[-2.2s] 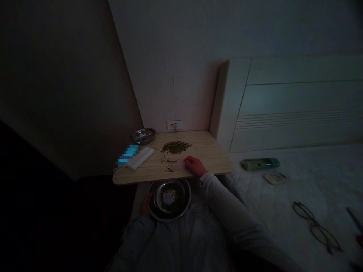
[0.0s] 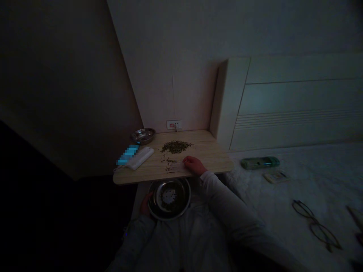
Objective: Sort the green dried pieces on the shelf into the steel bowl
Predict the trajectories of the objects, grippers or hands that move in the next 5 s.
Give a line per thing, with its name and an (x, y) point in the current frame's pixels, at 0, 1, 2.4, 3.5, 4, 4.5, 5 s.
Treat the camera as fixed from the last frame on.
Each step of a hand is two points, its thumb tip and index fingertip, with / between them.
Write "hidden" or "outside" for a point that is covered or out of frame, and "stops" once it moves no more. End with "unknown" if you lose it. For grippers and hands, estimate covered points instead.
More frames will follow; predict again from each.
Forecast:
clear plastic scraper: (177, 165) (183, 160) (171, 165) (170, 167) (171, 168) (174, 166) (171, 167)
right hand: (186, 164)/(183, 163) (191, 159)/(188, 158) (178, 163)/(176, 162) stops

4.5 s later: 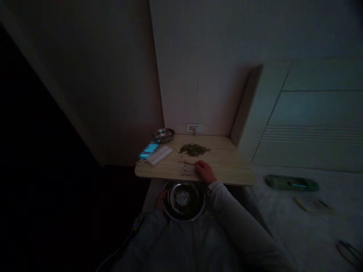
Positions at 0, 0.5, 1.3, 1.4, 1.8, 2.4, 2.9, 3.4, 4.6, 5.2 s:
clear plastic scraper: (189, 168) (185, 168) (184, 168) (184, 168) (184, 170) stops

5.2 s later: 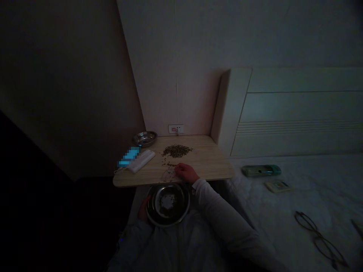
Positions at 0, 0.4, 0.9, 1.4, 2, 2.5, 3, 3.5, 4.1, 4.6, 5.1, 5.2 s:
clear plastic scraper: (168, 175) (168, 175) (168, 175) (167, 177) (173, 168) (174, 166) (172, 165) (173, 163) (174, 164) (175, 164) stops
right hand: (177, 171)/(175, 171) (176, 172)/(175, 172) (177, 171)/(175, 171) (174, 173)/(173, 171) (179, 166)/(178, 165) (180, 165)/(179, 164) (180, 163)/(180, 163) (180, 164)/(180, 164) (181, 163)/(181, 164) (183, 164)/(183, 164) stops

